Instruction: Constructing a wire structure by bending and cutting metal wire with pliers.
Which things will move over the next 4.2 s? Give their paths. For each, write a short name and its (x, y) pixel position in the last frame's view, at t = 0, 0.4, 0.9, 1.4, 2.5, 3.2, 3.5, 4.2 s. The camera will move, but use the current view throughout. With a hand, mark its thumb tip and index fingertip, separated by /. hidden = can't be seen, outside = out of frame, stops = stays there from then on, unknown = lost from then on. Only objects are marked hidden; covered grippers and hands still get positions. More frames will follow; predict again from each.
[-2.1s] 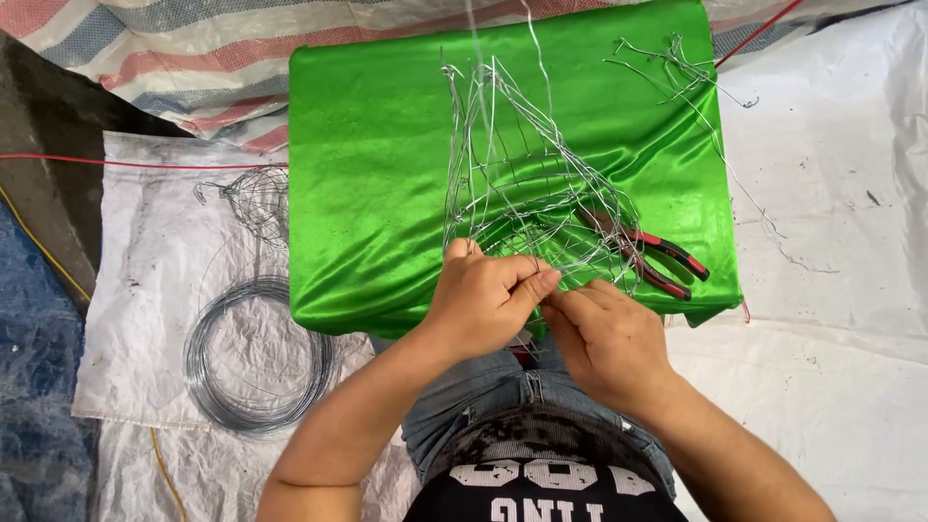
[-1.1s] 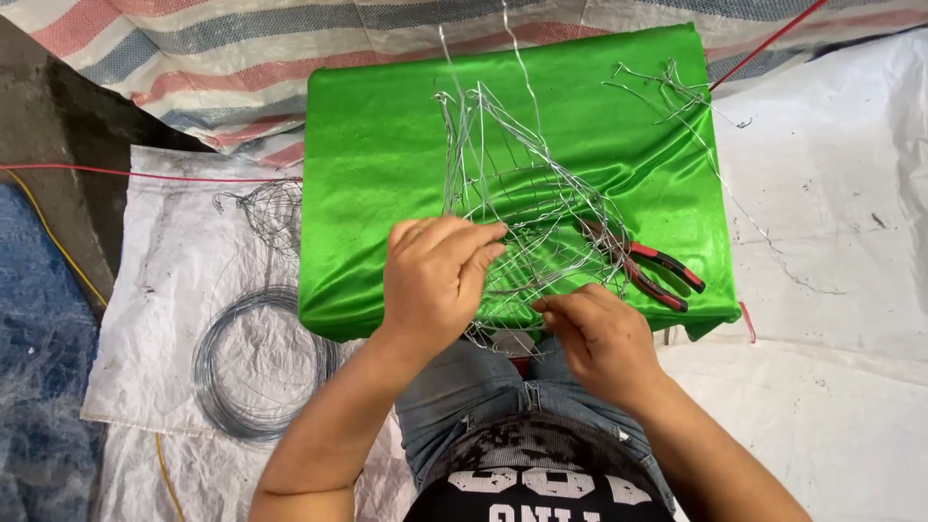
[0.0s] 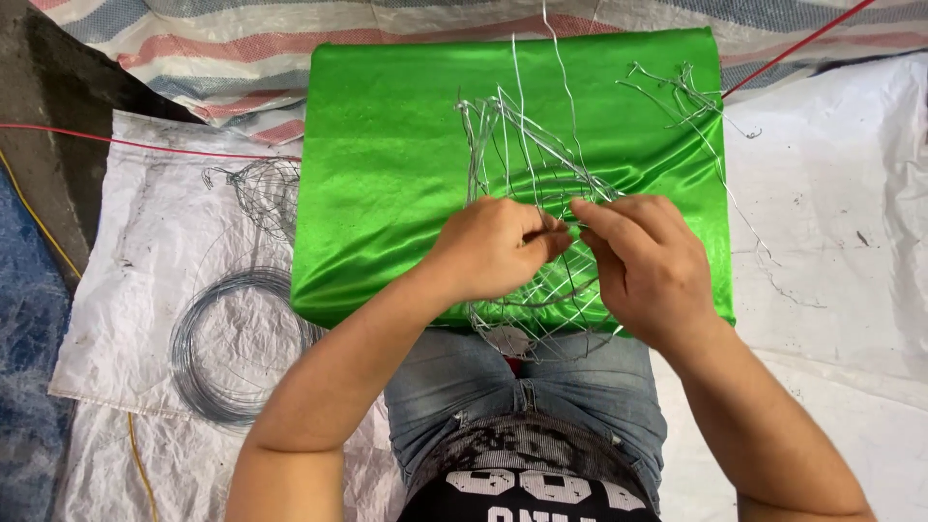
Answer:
left hand: (562, 237)/(552, 248) (578, 288)/(557, 273) (572, 246)/(539, 243) (569, 243)/(557, 255) (575, 262)/(562, 270) (595, 285)/(567, 280) (589, 271)/(570, 279) (560, 289)/(561, 273)
right hand: (589, 215)/(575, 201) (555, 194)/(538, 178) (556, 212)/(559, 191) (564, 236)/(574, 235) (555, 228)/(568, 208) (597, 277)/(591, 253) (588, 274)/(602, 203) (598, 301)/(592, 318)

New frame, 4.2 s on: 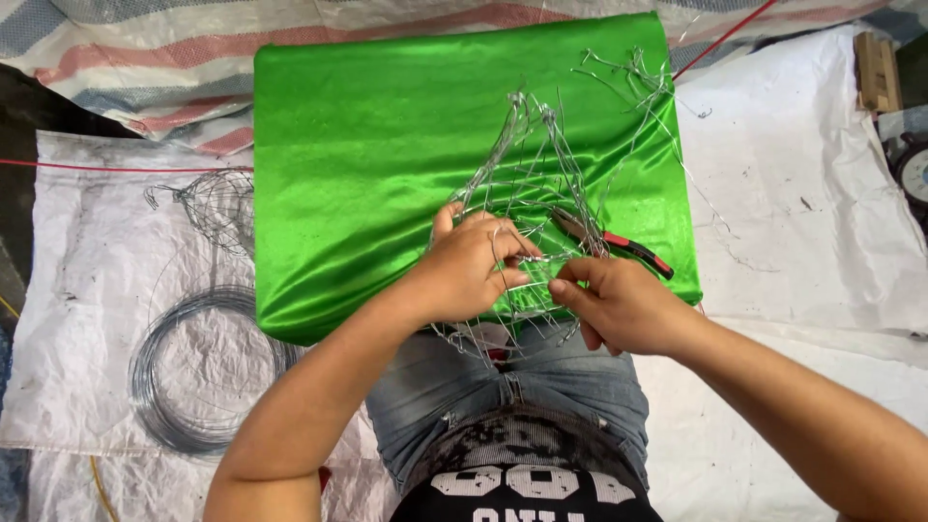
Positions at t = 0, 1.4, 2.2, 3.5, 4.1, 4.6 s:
left hand: (526, 279)/(526, 263) (524, 238)/(511, 271) (541, 230)/(538, 246) (553, 272)/(537, 285) (548, 253)/(536, 287) (546, 258)/(529, 277)
right hand: (564, 287)/(561, 305) (559, 302)/(545, 294) (526, 251)/(526, 240) (537, 223)/(538, 225) (544, 214)/(544, 213) (514, 220)/(525, 215)

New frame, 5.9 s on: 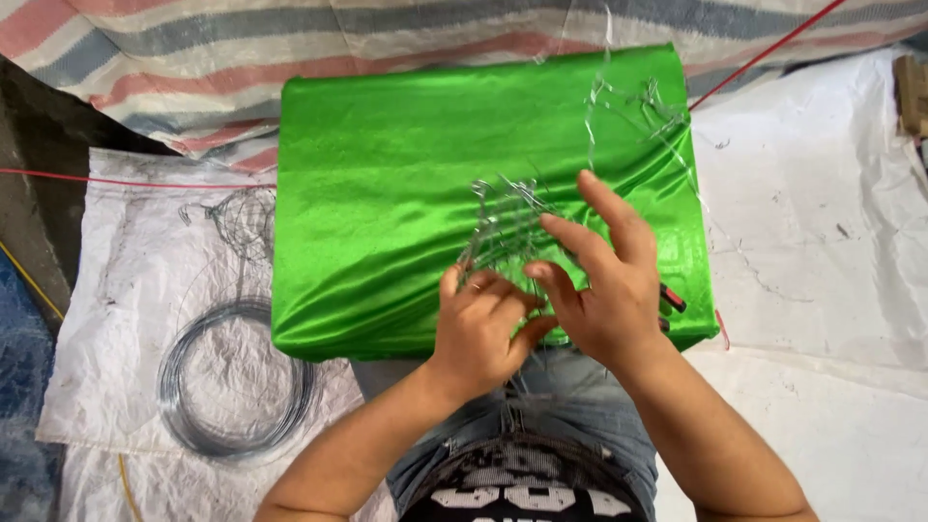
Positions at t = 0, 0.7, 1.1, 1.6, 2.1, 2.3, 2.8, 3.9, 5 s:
cone-shaped wire cage: (522, 276) (519, 296) (522, 274) (525, 271) (531, 270) (528, 262) (529, 264) (532, 276) (530, 254)
red-and-black pliers: (666, 299) (666, 299) (666, 299) (666, 299) (613, 280) (609, 283) (691, 336) (572, 373) (593, 340)
left hand: (560, 317)/(538, 306) (550, 334)/(522, 332) (550, 294)/(517, 307) (539, 283)/(517, 304) (538, 294)/(535, 279) (536, 279)/(532, 274) (536, 267)/(530, 275) (551, 300)/(541, 309) (550, 276)/(540, 255)
right hand: (523, 262)/(543, 218) (554, 300)/(562, 266) (528, 349)/(524, 330) (528, 329)/(511, 327) (620, 312)/(647, 285) (605, 315)/(627, 284) (681, 375)/(659, 346) (574, 426)/(558, 411) (604, 395)/(600, 340)

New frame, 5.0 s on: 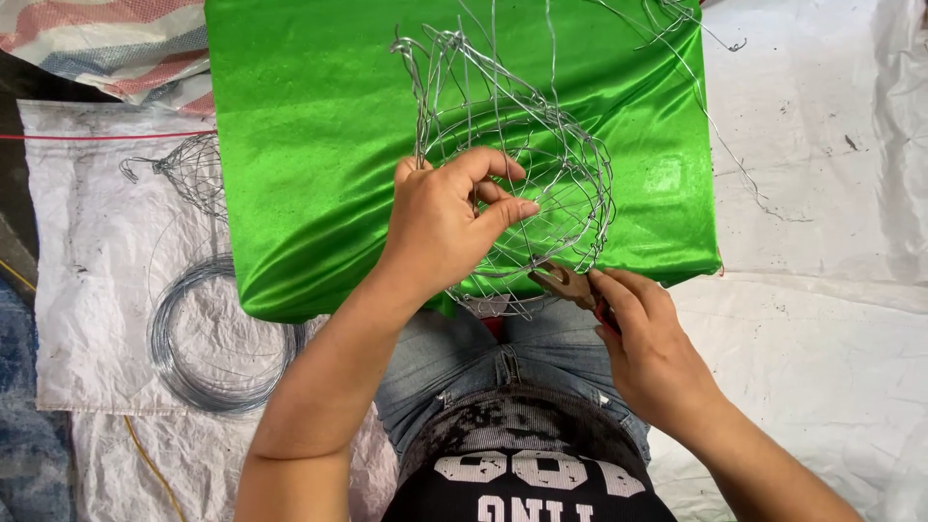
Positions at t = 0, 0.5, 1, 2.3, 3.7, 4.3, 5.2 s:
cone-shaped wire cage: (510, 181) (511, 179) (514, 181) (516, 178) (526, 190) (519, 193) (527, 190)
red-and-black pliers: (587, 294) (583, 288) (585, 289) (557, 348) (539, 311) (544, 311) (548, 310)
left hand: (536, 207)/(523, 181) (538, 206)/(524, 184) (539, 207)/(525, 190) (534, 182)/(528, 189) (542, 200)/(532, 224) (533, 213)/(521, 241) (546, 219)/(534, 241)
right hand: (599, 330)/(595, 274) (585, 305)/(591, 260) (579, 303)/(598, 255) (558, 386)/(526, 344) (520, 335)/(510, 300) (523, 334)/(520, 323) (525, 333)/(514, 314)

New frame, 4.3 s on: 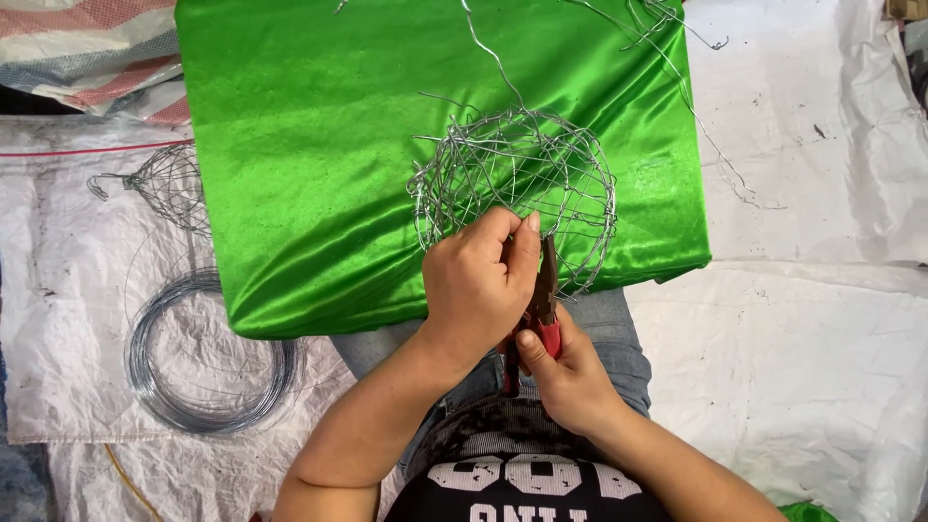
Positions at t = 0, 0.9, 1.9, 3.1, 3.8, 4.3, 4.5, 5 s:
cone-shaped wire cage: (513, 200) (522, 197) (508, 217) (506, 223) (492, 261) (492, 261) (484, 253) (470, 214)
red-and-black pliers: (539, 316) (545, 316) (609, 286) (594, 291) (714, 291) (628, 192) (607, 183) (617, 212)
left hand: (528, 219)/(517, 248) (541, 225)/(530, 248) (521, 231)/(514, 236) (529, 244)/(515, 263) (545, 246)/(385, 181) (516, 247)/(537, 153) (513, 233)/(531, 190) (443, 94)/(451, 37)
right hand: (518, 338)/(515, 326) (521, 338)/(509, 319) (620, 314)/(618, 259) (602, 310)/(602, 274) (699, 310)/(699, 267) (621, 210)/(636, 175) (601, 201)/(622, 162) (629, 172)/(644, 139)

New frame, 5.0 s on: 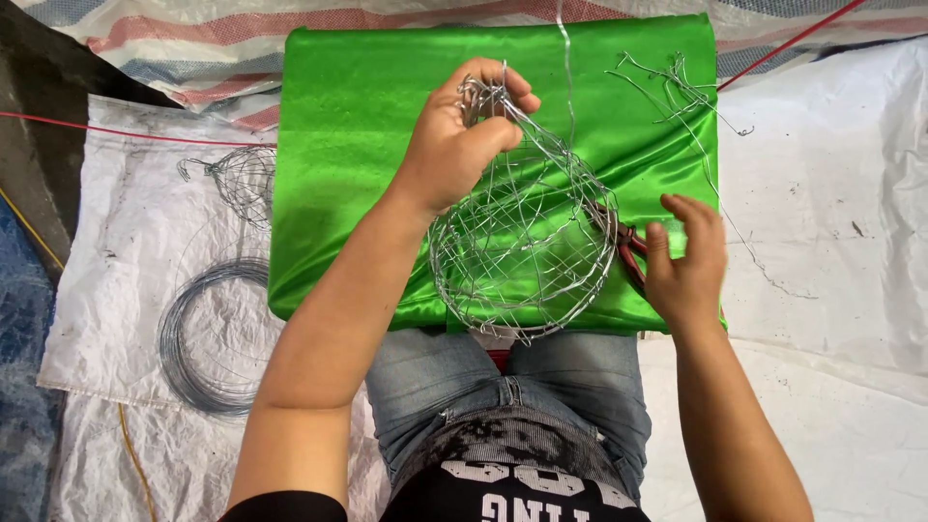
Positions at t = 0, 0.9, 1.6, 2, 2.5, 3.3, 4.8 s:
cone-shaped wire cage: (519, 225) (590, 167) (575, 169) (556, 175) (556, 187) (531, 169) (524, 169)
red-and-black pliers: (629, 244) (629, 244) (629, 244) (629, 244) (629, 244) (629, 244) (565, 352)
left hand: (508, 133)/(523, 91) (550, 215)/(521, 170) (563, 265)/(576, 228) (562, 272)/(571, 241) (575, 288)/(589, 259) (544, 252)/(549, 238) (545, 238)/(541, 263)
right hand: (652, 225)/(668, 198) (614, 223)/(625, 227) (591, 220)/(603, 217) (559, 223)/(592, 183) (581, 221)/(590, 184) (561, 295)/(584, 272) (563, 382)/(539, 339)

